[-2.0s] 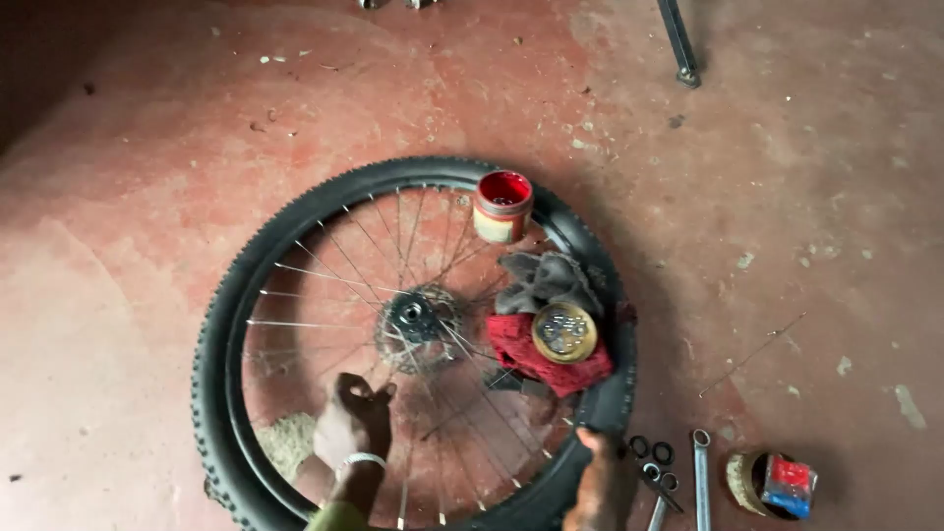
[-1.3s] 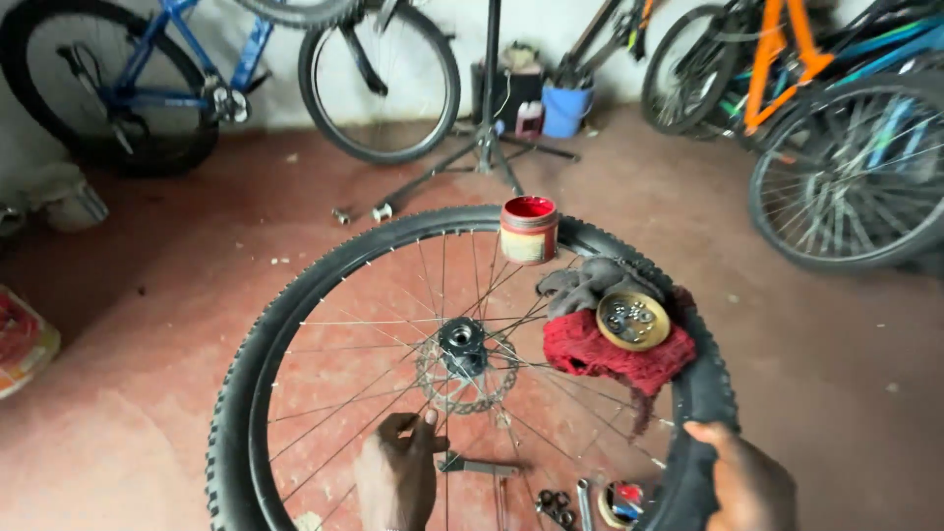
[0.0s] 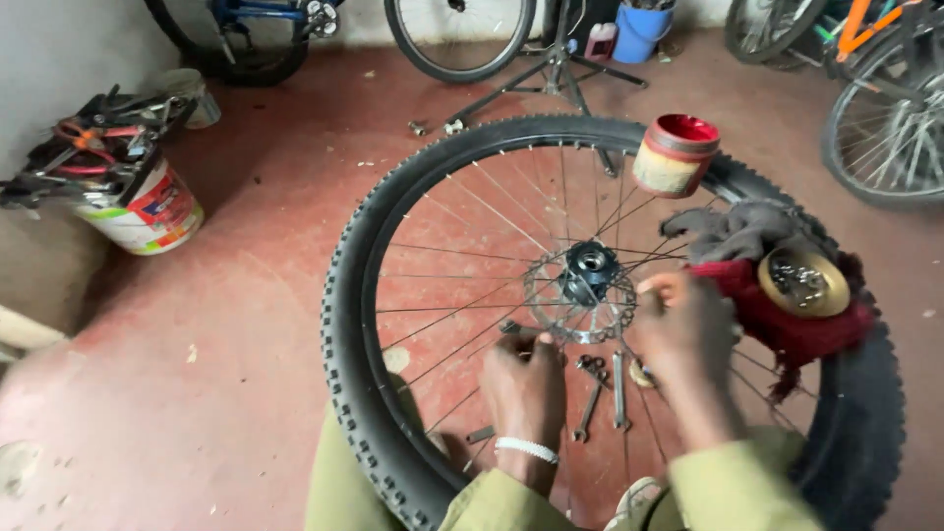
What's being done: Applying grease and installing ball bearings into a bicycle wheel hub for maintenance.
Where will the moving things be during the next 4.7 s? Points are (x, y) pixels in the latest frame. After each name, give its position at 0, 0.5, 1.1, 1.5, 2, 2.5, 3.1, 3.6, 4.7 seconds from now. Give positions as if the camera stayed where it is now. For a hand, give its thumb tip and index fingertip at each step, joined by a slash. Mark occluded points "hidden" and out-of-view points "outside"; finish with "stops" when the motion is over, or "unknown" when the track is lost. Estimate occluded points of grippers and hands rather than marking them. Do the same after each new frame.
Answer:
bicycle wheel with black knobby tire: (590, 283) (596, 277) (580, 258) (583, 255) (589, 251) (587, 249) (595, 240) stops
open jar of red grease: (676, 156) (676, 156) (676, 156) (676, 156) (676, 156) (662, 113) (612, 95) (594, 112) (588, 104)
left hand: (541, 341)/(552, 352) (558, 356)/(548, 344) (526, 224)/(537, 250) (531, 208)/(552, 229) (501, 206)/(562, 226) (499, 198)/(562, 225) (508, 191)/(570, 219) (495, 195)/(574, 216) (506, 194)/(581, 215)
right hand: (649, 293)/(646, 291) (670, 288)/(653, 318) (653, 271)/(644, 296) (658, 265)/(645, 294) (694, 250)/(691, 241) (664, 151)/(728, 64) (614, 139)/(643, 47) (630, 123)/(623, 76) (589, 164)/(603, 57)

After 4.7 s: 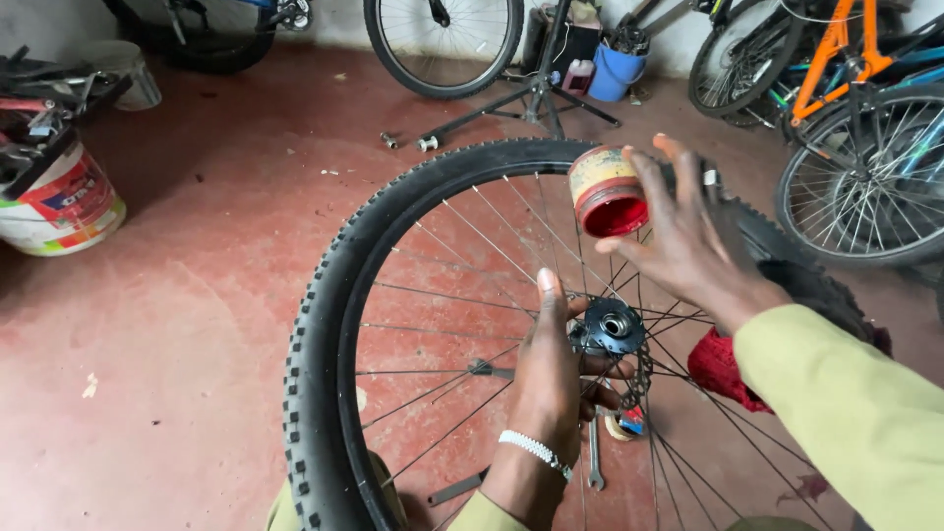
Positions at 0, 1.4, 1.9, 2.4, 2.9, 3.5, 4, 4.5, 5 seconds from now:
open jar of red grease: (611, 192) (555, 256) (568, 246) (572, 240) (579, 247) stops
left hand: (532, 274)/(598, 301) (499, 280)/(591, 297) (511, 288)/(585, 308) (512, 279)/(584, 306) (509, 284)/(579, 309) (524, 282)/(579, 309) stops
right hand: (601, 247)/(626, 150) (566, 316)/(563, 264) (589, 303)/(574, 247) (591, 288)/(578, 228) (667, 325)/(642, 312) (657, 327)/(619, 326) (692, 336)/(682, 288) (640, 350)/(665, 297) (672, 350)/(695, 280)

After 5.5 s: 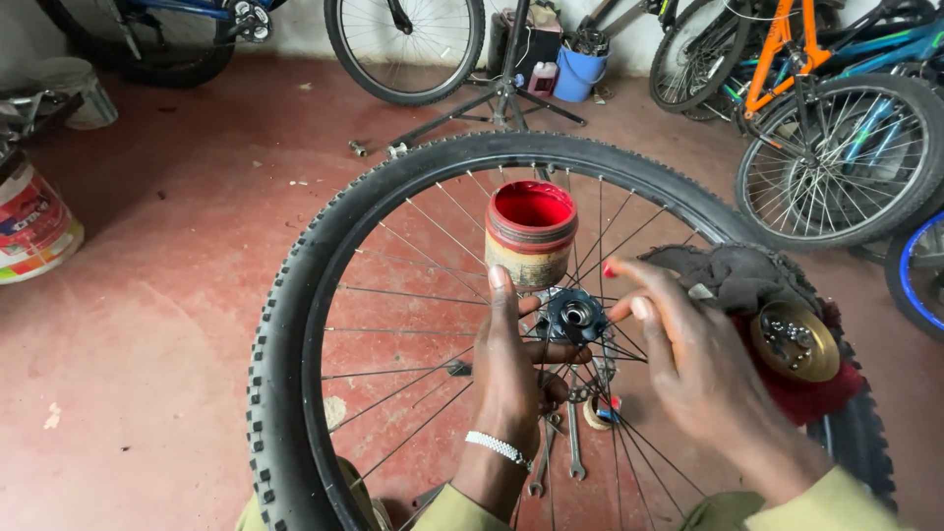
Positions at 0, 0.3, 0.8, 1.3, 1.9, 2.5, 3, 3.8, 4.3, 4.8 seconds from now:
left hand: (482, 273)/(543, 297) (485, 273)/(544, 295) (495, 270)/(547, 295) (500, 271)/(548, 296) (497, 272)/(547, 296) (501, 273)/(549, 297) (495, 271)/(550, 296) (510, 274)/(551, 297) (501, 272)/(555, 296) (499, 270)/(550, 295)
right hand: (646, 316)/(617, 258) (632, 318)/(590, 293) (646, 320)/(596, 307) (633, 322)/(572, 279) (644, 308)/(639, 259) (624, 370)/(610, 268) (627, 330)/(637, 251) (684, 317)/(580, 301) (636, 287)/(628, 224) (617, 313)/(626, 257)

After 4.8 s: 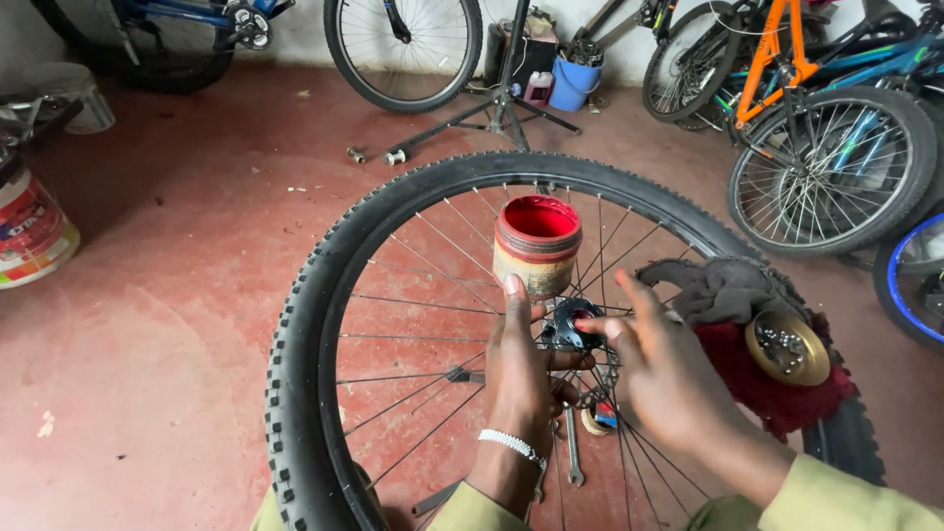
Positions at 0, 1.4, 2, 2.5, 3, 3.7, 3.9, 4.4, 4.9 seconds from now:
right hand: (615, 322)/(623, 267) (519, 280)/(527, 253) (525, 275)/(555, 211) (823, 393)/(822, 368) (829, 397)/(798, 343) (816, 360)/(828, 332) (812, 356)/(816, 335) (796, 343)/(797, 332) (829, 360)/(810, 331)

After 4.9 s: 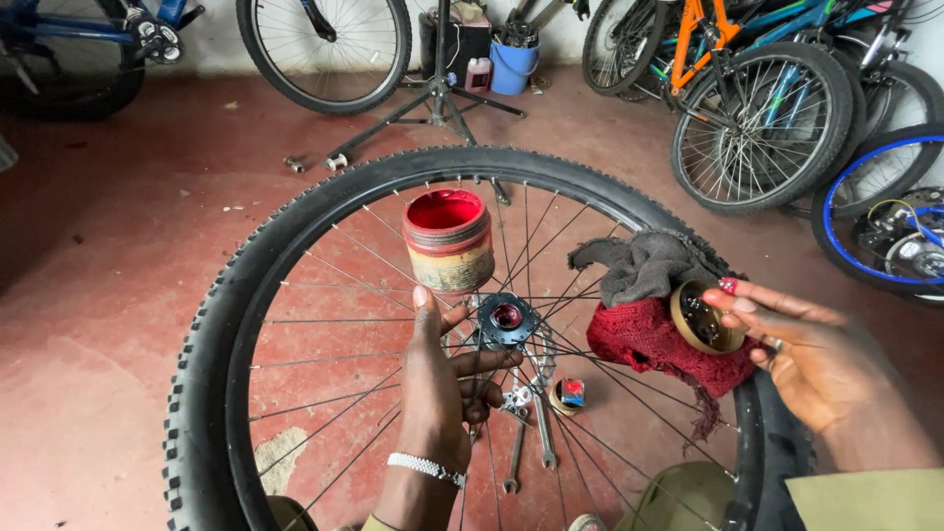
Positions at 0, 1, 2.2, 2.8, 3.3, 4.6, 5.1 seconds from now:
right hand: (749, 317)/(732, 289) (526, 352)/(502, 322) (518, 348)/(511, 303) (528, 336)/(510, 317) (505, 350)/(503, 324) (537, 336)/(510, 289) (536, 319)/(523, 270)

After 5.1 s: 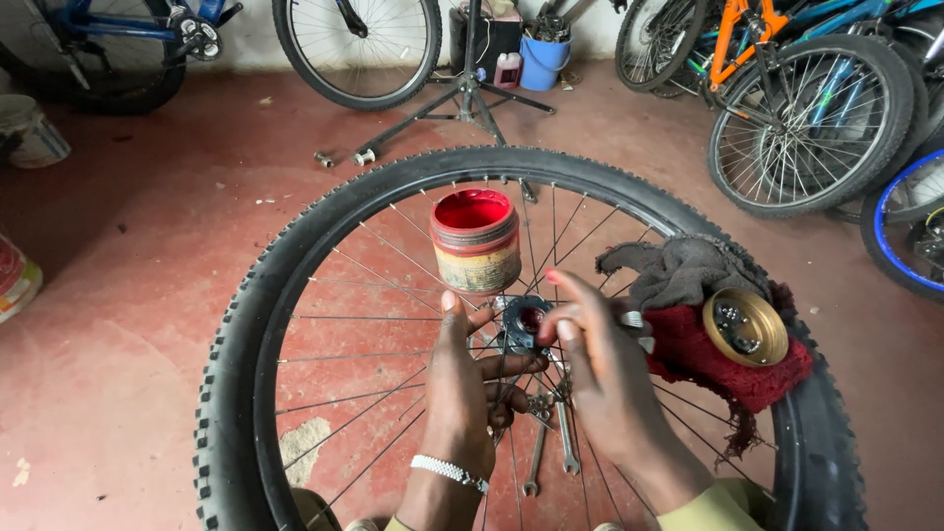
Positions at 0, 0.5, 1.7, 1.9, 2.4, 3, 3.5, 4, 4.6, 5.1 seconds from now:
right hand: (565, 324)/(552, 273) (805, 365)/(783, 325) (754, 344)/(773, 319) (757, 337)/(777, 317) (771, 320)/(780, 312) (579, 335)/(543, 323) (587, 323)/(532, 335) (565, 326)/(529, 332) (565, 326)/(525, 344) (539, 375)/(528, 335)

